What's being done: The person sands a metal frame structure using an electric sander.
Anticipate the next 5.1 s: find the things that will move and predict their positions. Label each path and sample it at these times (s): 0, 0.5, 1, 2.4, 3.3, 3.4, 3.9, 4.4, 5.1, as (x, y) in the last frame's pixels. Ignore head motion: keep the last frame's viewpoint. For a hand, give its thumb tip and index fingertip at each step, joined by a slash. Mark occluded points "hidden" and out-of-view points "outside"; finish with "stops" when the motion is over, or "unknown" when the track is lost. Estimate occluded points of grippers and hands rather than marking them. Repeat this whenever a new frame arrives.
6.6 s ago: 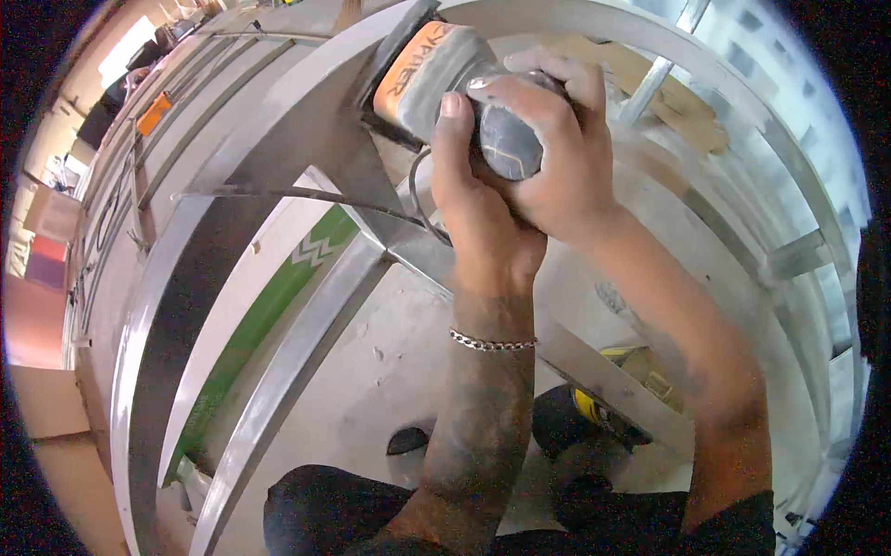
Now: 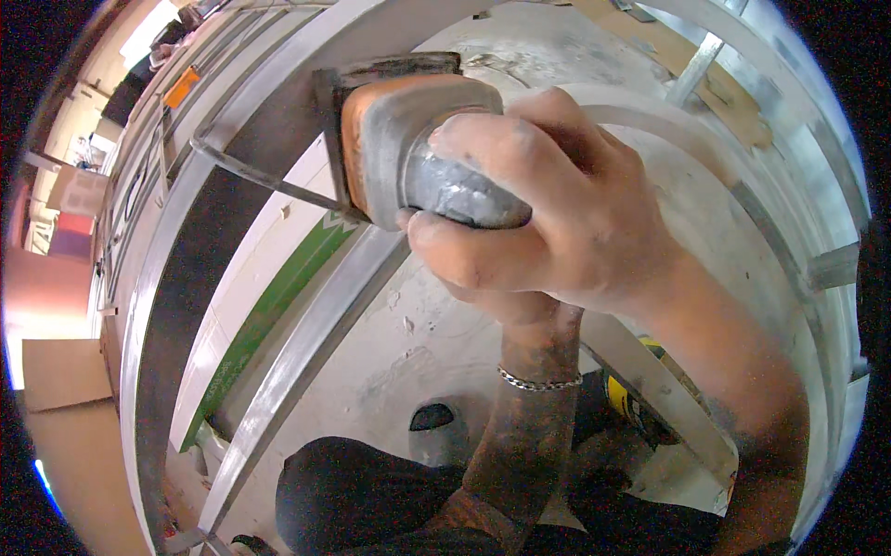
grey and orange electric sander: (418, 153) (410, 149) (452, 109) (464, 139) (484, 113) (479, 110) (469, 101) (463, 100) (472, 91)
right hand: (457, 213)/(436, 238) (458, 207)/(428, 238) (471, 158)/(458, 154) (486, 200)/(467, 193) (507, 161)/(491, 130) (504, 158)/(487, 127) (498, 151)/(481, 122) (496, 146)/(479, 110) (497, 138)/(483, 107)

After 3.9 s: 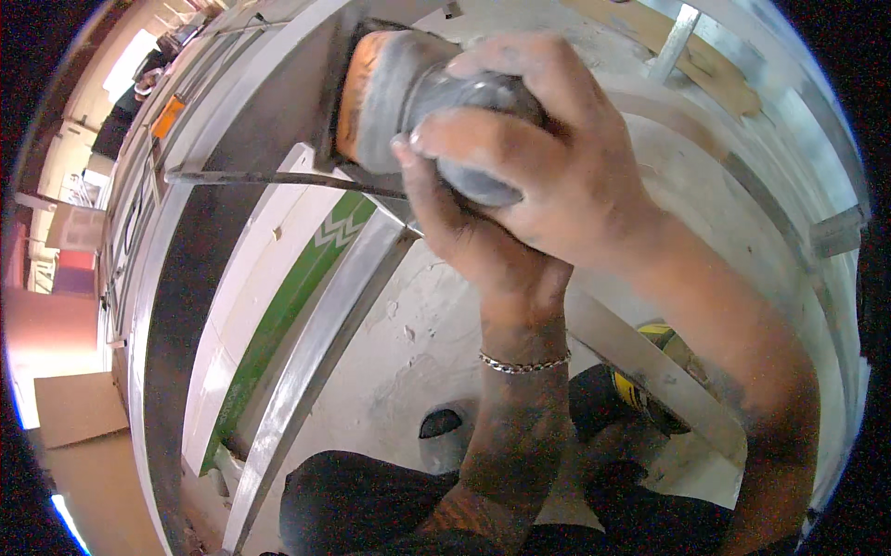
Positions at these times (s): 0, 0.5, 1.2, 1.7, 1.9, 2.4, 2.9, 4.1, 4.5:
grey and orange electric sander: (422, 111) (415, 112) (424, 100) (399, 109) (418, 88) (464, 41) (443, 61) (440, 72) (432, 82)
left hand: (379, 150)/(455, 84) (377, 138)/(459, 74) (384, 137)/(453, 65) (344, 182)/(418, 85) (379, 127)/(450, 54) (417, 41)/(493, 10) (400, 91)/(471, 31) (413, 101)/(473, 38) (394, 120)/(465, 50)
right hand: (461, 157)/(430, 134) (460, 152)/(427, 122) (460, 144)/(430, 118) (426, 166)/(394, 156) (450, 138)/(426, 103) (482, 88)/(488, 31) (466, 109)/(450, 63) (471, 120)/(451, 84) (455, 135)/(439, 94)

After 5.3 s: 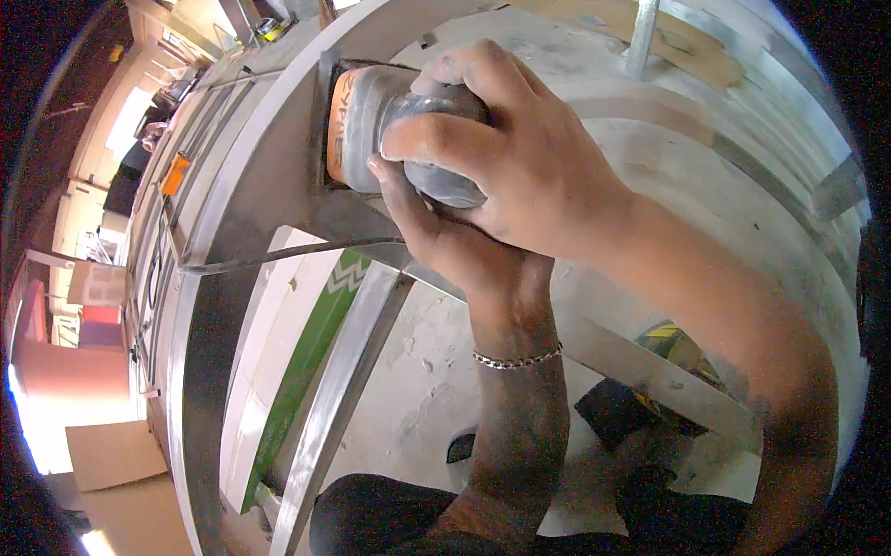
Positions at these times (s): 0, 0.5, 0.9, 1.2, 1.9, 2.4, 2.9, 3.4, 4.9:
grey and orange electric sander: (394, 131) (438, 67) (444, 58) (399, 104) (389, 122) (472, 31) (444, 56) (467, 50) (534, 21)
left hand: (360, 169)/(419, 92) (407, 75)/(463, 28) (417, 55)/(476, 23) (365, 126)/(424, 61) (363, 154)/(420, 72) (447, 30)/(501, 3) (419, 64)/(477, 26) (438, 52)/(499, 21) (502, 5)/(560, 16)
right hand: (429, 170)/(406, 147) (460, 106)/(446, 51) (482, 90)/(466, 31) (428, 141)/(402, 102) (422, 163)/(390, 134) (506, 63)/(492, 10) (479, 91)/(462, 41) (494, 84)/(479, 36) (592, 90)/outside

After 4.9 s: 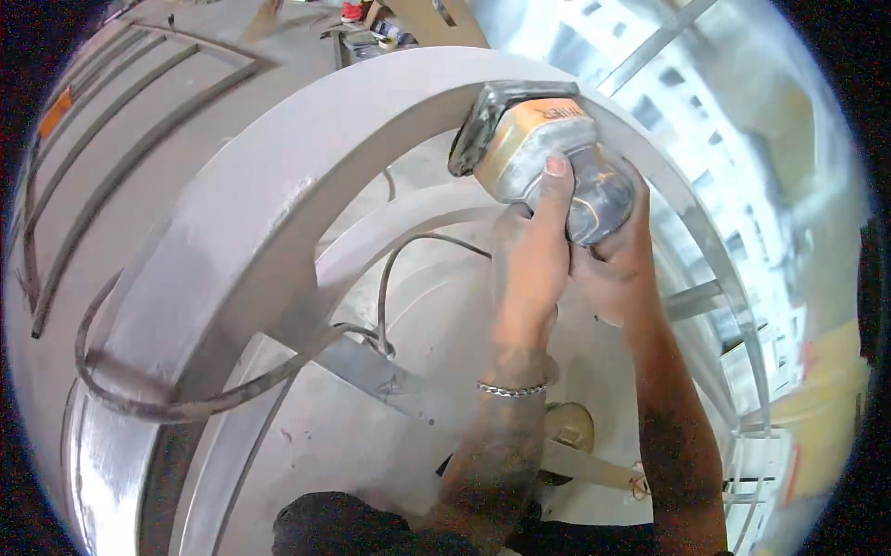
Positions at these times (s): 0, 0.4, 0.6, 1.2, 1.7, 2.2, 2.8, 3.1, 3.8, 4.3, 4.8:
grey and orange electric sander: (546, 157) (556, 161) (571, 152) (595, 135) (590, 148) (528, 165) (496, 181) (513, 176) (519, 171) (502, 174) (559, 161)
left hand: (555, 149)/(563, 160) (555, 159)/(565, 223) (560, 153)/(572, 205) (584, 146)/(576, 173) (585, 148)/(581, 200) (489, 169)/(517, 164) (440, 208)/(479, 181) (456, 194)/(495, 176) (466, 195)/(502, 171) (464, 213)/(480, 183) (519, 168)/(552, 161)
right hand: (557, 234)/(608, 153) (547, 223)/(600, 163) (564, 196)/(620, 163) (605, 155)/(647, 145) (591, 166)/(637, 158) (503, 215)/(591, 153) (482, 253)/(556, 164) (496, 237)/(572, 170) (511, 236)/(577, 153) (496, 254)/(561, 165) (536, 211)/(603, 156)

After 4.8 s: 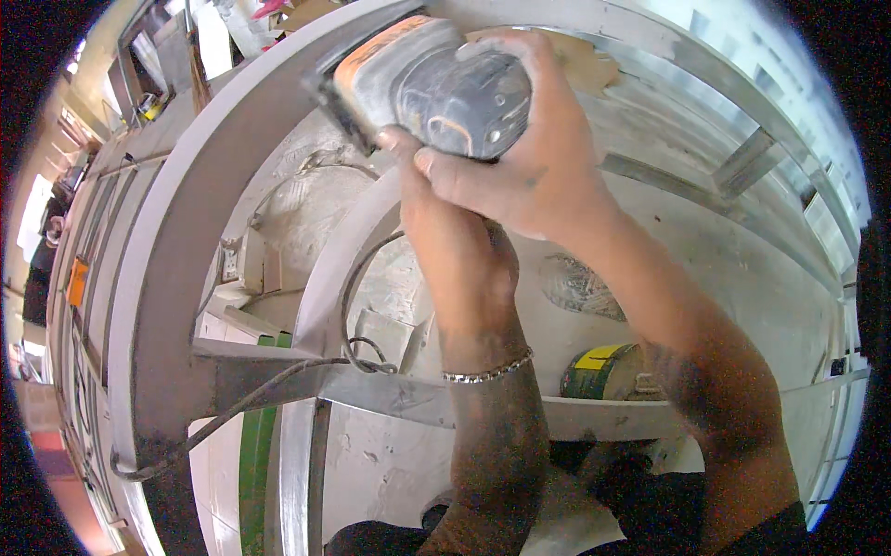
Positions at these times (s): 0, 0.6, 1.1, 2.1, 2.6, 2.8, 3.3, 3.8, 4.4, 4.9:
grey and orange electric sander: (426, 86) (447, 80) (444, 81) (439, 91) (409, 116) (399, 125) (377, 144) (352, 169) stops
left hand: (384, 127)/(440, 88) (400, 102)/(464, 77) (404, 106)/(461, 85) unknown
right hand: (429, 162)/(470, 44) (444, 127)/(505, 39) (443, 128)/(501, 44) (433, 145)/(490, 56) (408, 181)/(459, 77) (404, 196)/(455, 82) (403, 214)/(422, 86) (388, 244)/(356, 128) (395, 267)/(329, 151) (406, 253)/(360, 142)

